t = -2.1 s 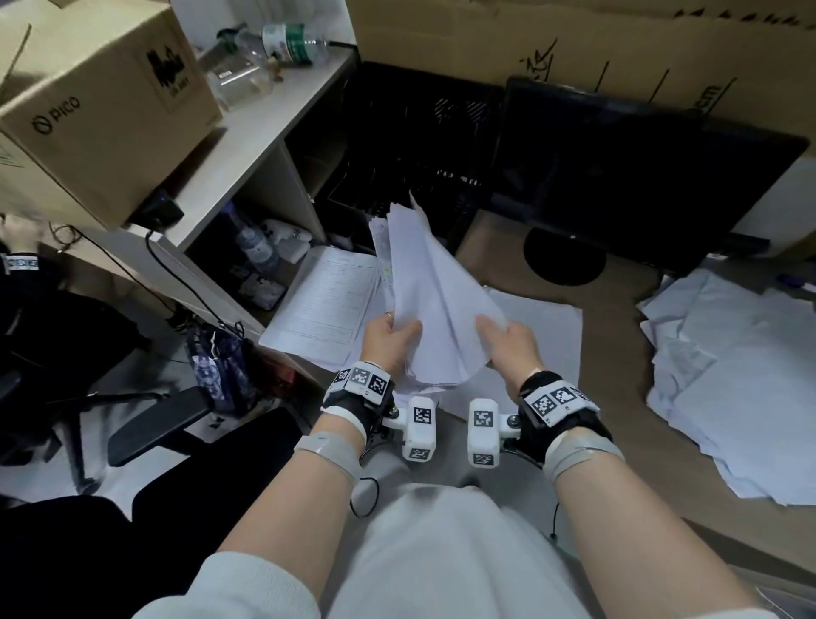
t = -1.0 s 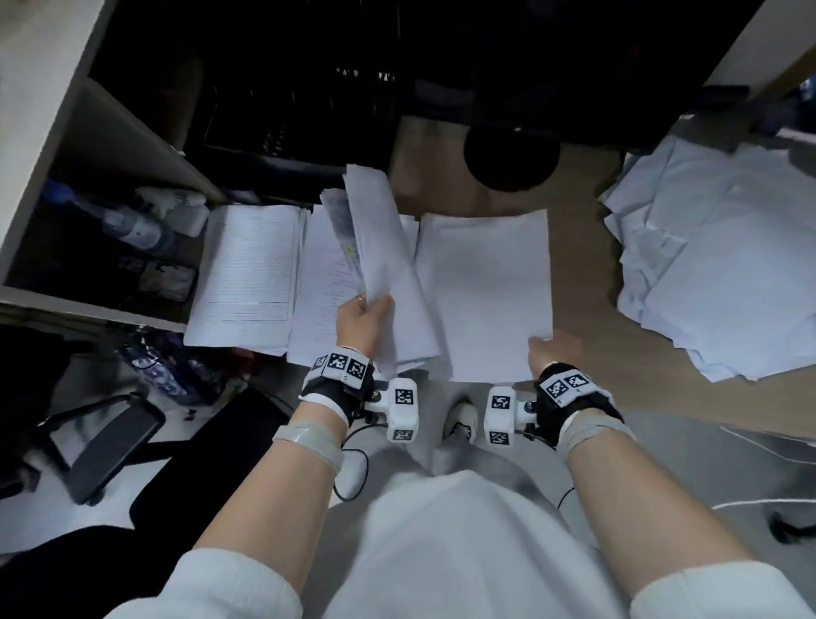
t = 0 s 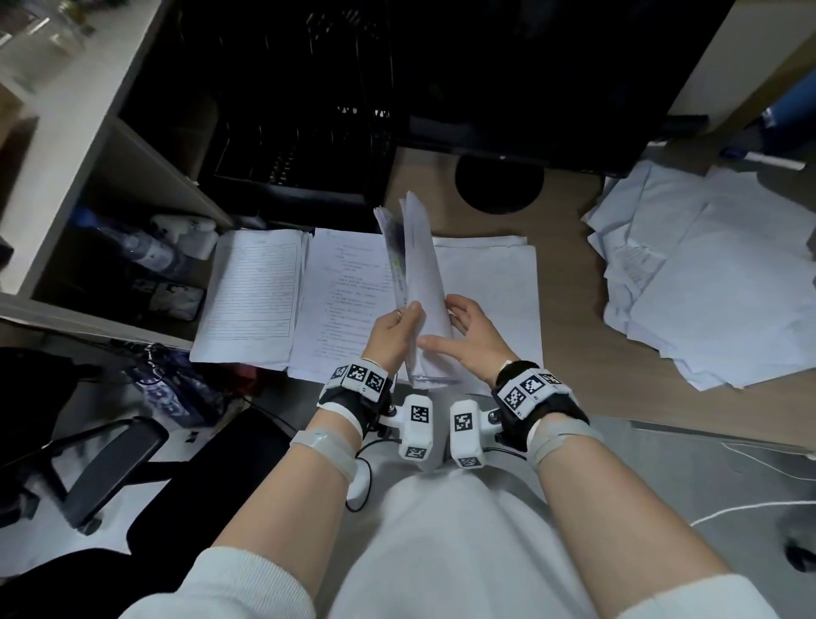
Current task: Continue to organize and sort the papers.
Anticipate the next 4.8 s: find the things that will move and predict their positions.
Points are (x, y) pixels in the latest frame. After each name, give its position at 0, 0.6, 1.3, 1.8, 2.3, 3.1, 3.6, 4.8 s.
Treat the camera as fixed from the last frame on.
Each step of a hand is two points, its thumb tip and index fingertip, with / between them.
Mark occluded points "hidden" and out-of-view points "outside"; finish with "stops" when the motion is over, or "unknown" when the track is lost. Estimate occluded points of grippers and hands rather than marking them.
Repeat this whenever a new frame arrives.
bundle of folded papers: (418, 287) (416, 282) (394, 274) (392, 267) (397, 266) (394, 273) (272, 293) (293, 279)
printed text sheet: hidden hidden hidden hidden hidden (469, 264) (392, 292) (329, 305)
left hand: (421, 301)/(428, 321) (413, 313)/(420, 316) (396, 277)/(405, 302) (412, 297)/(407, 303) (398, 281)/(409, 295) (389, 324)/(389, 316) (287, 340)/(290, 331) (311, 315)/(317, 322)
right hand: (420, 341)/(447, 299) (437, 322)/(440, 306) (426, 329)/(425, 298) (422, 336)/(421, 300) (421, 350)/(430, 290) (479, 308)/(472, 313) (431, 333)/(430, 346) (308, 349)/(317, 301)

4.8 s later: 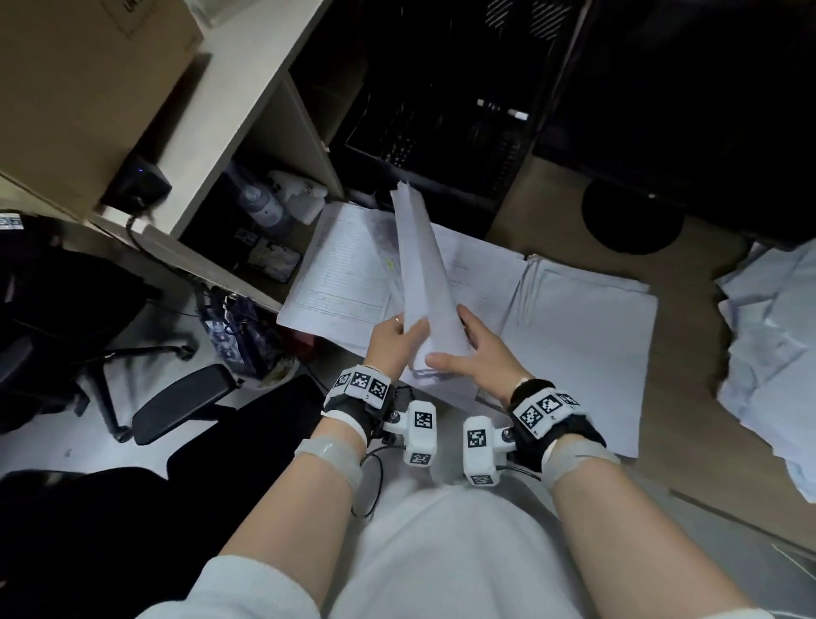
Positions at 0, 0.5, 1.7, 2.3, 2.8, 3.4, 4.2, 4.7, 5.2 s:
bundle of folded papers: (423, 281) (469, 306) (551, 291) (622, 299) (590, 260) (511, 235) (470, 197) (463, 242) (527, 252)
blank white sheet: hidden (509, 298) (572, 337) (558, 340) (558, 340) (558, 340) (558, 340) (558, 340) hidden
blank white sheet: hidden hidden hidden hidden hidden hidden hidden (543, 256) (586, 325)
left hand: (427, 320)/(430, 327) (464, 353)/(460, 359) (545, 321)/(544, 342) (617, 316)/(603, 320) (575, 312)/(570, 300) (485, 280)/(487, 289) (460, 226)/(466, 260) (448, 288)/(452, 297) (509, 296)/(512, 300)
right hand: (428, 359)/(446, 311) (540, 351)/(542, 371) (613, 374)/(637, 368) (656, 376)/(645, 314) (646, 285)/(625, 289) (575, 279)/(563, 277) (498, 259)/(531, 294) (573, 324)/(562, 334) (634, 383)/(634, 394)

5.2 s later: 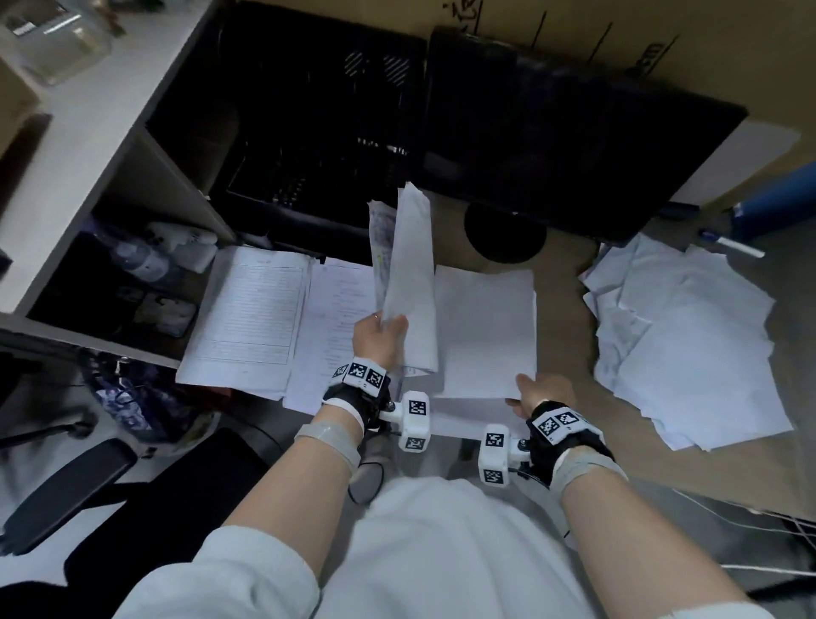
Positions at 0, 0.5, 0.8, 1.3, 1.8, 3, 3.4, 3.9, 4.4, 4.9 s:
bundle of folded papers: (409, 278) (458, 280) (451, 257) (414, 290) (409, 290) (185, 298) (170, 282) (174, 285) (282, 298) (329, 311)
lined form sheet: hidden hidden hidden hidden hidden (297, 306) (281, 314) (281, 306) (241, 321) (241, 321)
left hand: (401, 320)/(403, 323) (441, 290)/(457, 319) (455, 284)/(454, 309) (416, 309)/(419, 321) (402, 344)/(403, 345) (193, 345)/(195, 365) (174, 323)/(182, 335) (173, 320)/(185, 335) (290, 340)/(290, 336) (362, 376)/(349, 368)
right hand: (522, 379)/(523, 389) (483, 318)/(485, 294) (461, 323)/(469, 275) (439, 319)/(432, 312) (424, 320)/(418, 327) (323, 340)/(319, 349) (284, 347)/(285, 355) (247, 338)/(284, 346) (279, 343)/(308, 322) (382, 354)/(376, 356)

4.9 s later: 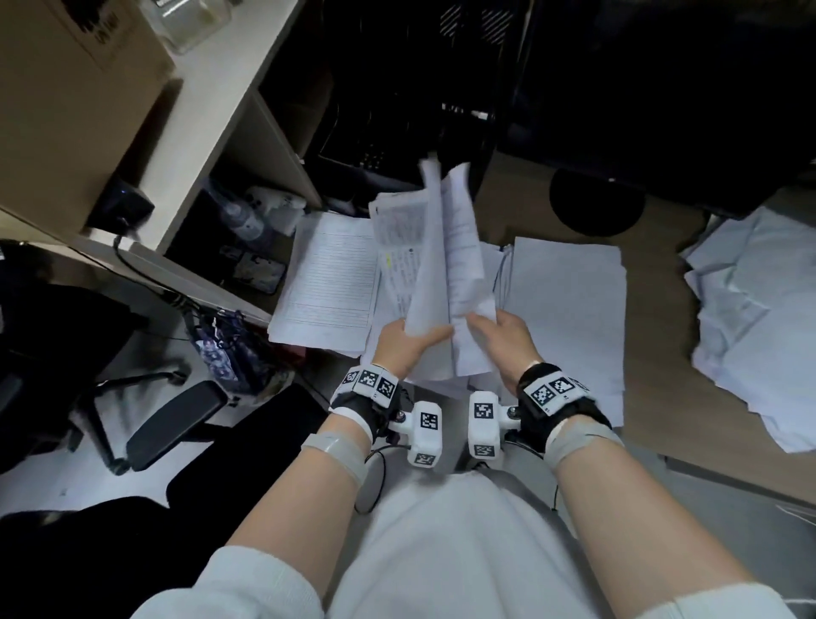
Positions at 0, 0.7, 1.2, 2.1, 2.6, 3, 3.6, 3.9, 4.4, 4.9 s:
bundle of folded papers: (418, 268) (347, 250) (371, 248) (482, 247) (533, 271) (525, 228) (532, 207) (556, 250) (530, 324) (487, 318)
printed text sheet: (469, 271) (463, 304) (463, 304) (415, 296) stops
blank white sheet: hidden hidden hidden hidden hidden hidden hidden (587, 236) (573, 327) (551, 324)
printed text sheet: hidden hidden hidden hidden hidden hidden hidden (566, 249) (537, 322) (494, 317)
left hand: (448, 333)/(433, 326) (360, 294)/(357, 299) (378, 294)/(371, 297) (464, 324)/(442, 315) (507, 311)/(502, 314) (517, 273)/(507, 276) (567, 243)/(548, 257) (577, 295)/(575, 292) (552, 359)/(534, 361) (506, 353)/(492, 355)
right hand: (468, 314)/(461, 316) (485, 340)/(496, 336) (483, 343)/(500, 339) (481, 252)/(496, 266) (540, 287)/(526, 288) (546, 260)/(537, 263) (566, 250)/(568, 258) (644, 257)/(630, 278) (632, 350)/(632, 347) (616, 342)/(602, 324)

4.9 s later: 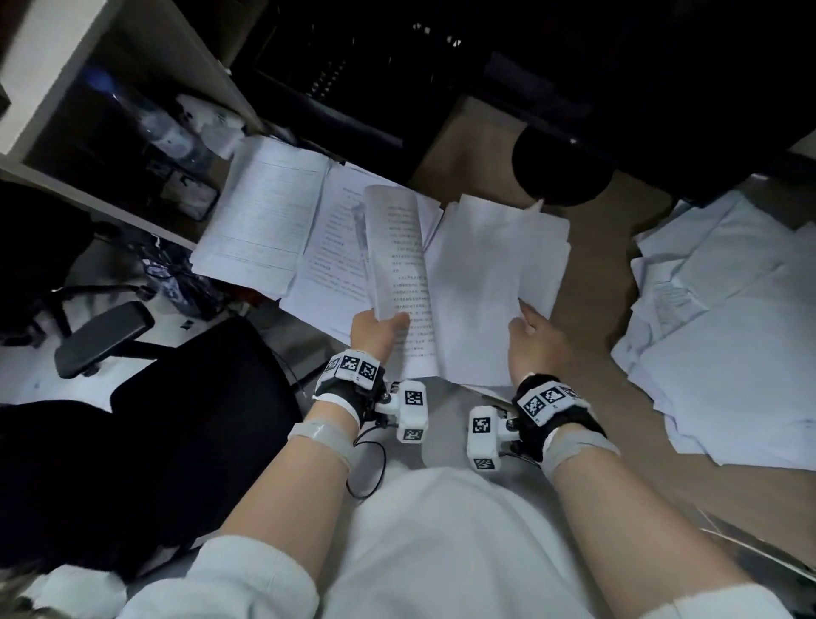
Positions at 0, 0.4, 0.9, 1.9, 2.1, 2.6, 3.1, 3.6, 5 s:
bundle of folded papers: (396, 278) (402, 264) (410, 270) (392, 213) (371, 207) (363, 215) (357, 268) (312, 244) (241, 193)
blank white sheet: (477, 294) (468, 294) (514, 289) (495, 273) stops
printed text sheet: (404, 278) (410, 264) (420, 271) (400, 213) (377, 207) (368, 215) (411, 268) (371, 238) (359, 251)
left hand: (407, 318)/(398, 318) (409, 305)/(401, 304) (423, 310)/(414, 311) (381, 231)/(405, 258) (351, 222)/(378, 249) (366, 251)/(374, 267) (362, 310)/(360, 315) (320, 279)/(323, 294) (237, 238)/(242, 247)
right hand: (523, 322)/(516, 301) (510, 313)/(503, 294) (553, 332)/(550, 332) (440, 278)/(441, 244) (419, 268)/(419, 238) (403, 272)/(404, 248) (424, 289)/(421, 302) (377, 260)/(383, 270) (380, 317)/(380, 321)

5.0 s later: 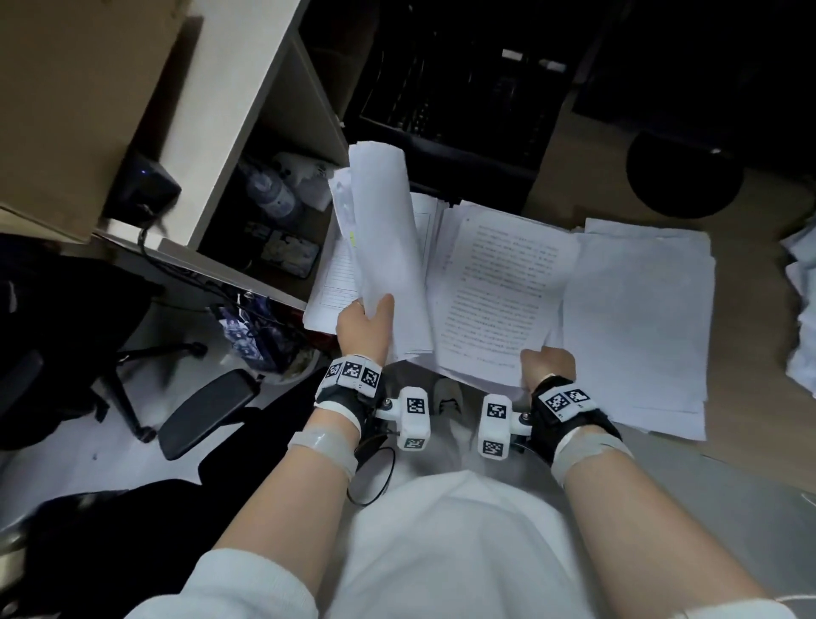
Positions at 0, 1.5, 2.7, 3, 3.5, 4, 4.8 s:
bundle of folded papers: (385, 249) (445, 239) (641, 265) (670, 266) (663, 272) (633, 292) (434, 285)
printed text sheet: (500, 294) (560, 285) (560, 285) (560, 285) (560, 285) (560, 285) hidden
blank white sheet: hidden (511, 272) (630, 328) (642, 313) (668, 292) stops
sheet with a few printed lines: hidden hidden hidden hidden (721, 278) (686, 296) (525, 274)
left hand: (385, 297)/(387, 306) (427, 273)/(427, 277) (639, 310)/(620, 322) (649, 296)/(645, 331) (648, 326)/(655, 340) (614, 338)/(629, 350) (410, 311)/(420, 317)
right hand: (532, 361)/(528, 365) (530, 290)/(527, 290) (729, 369)/(720, 363) (710, 323)/(734, 303) (728, 298)/(706, 315) (707, 327)/(724, 352) (536, 344)/(532, 340)

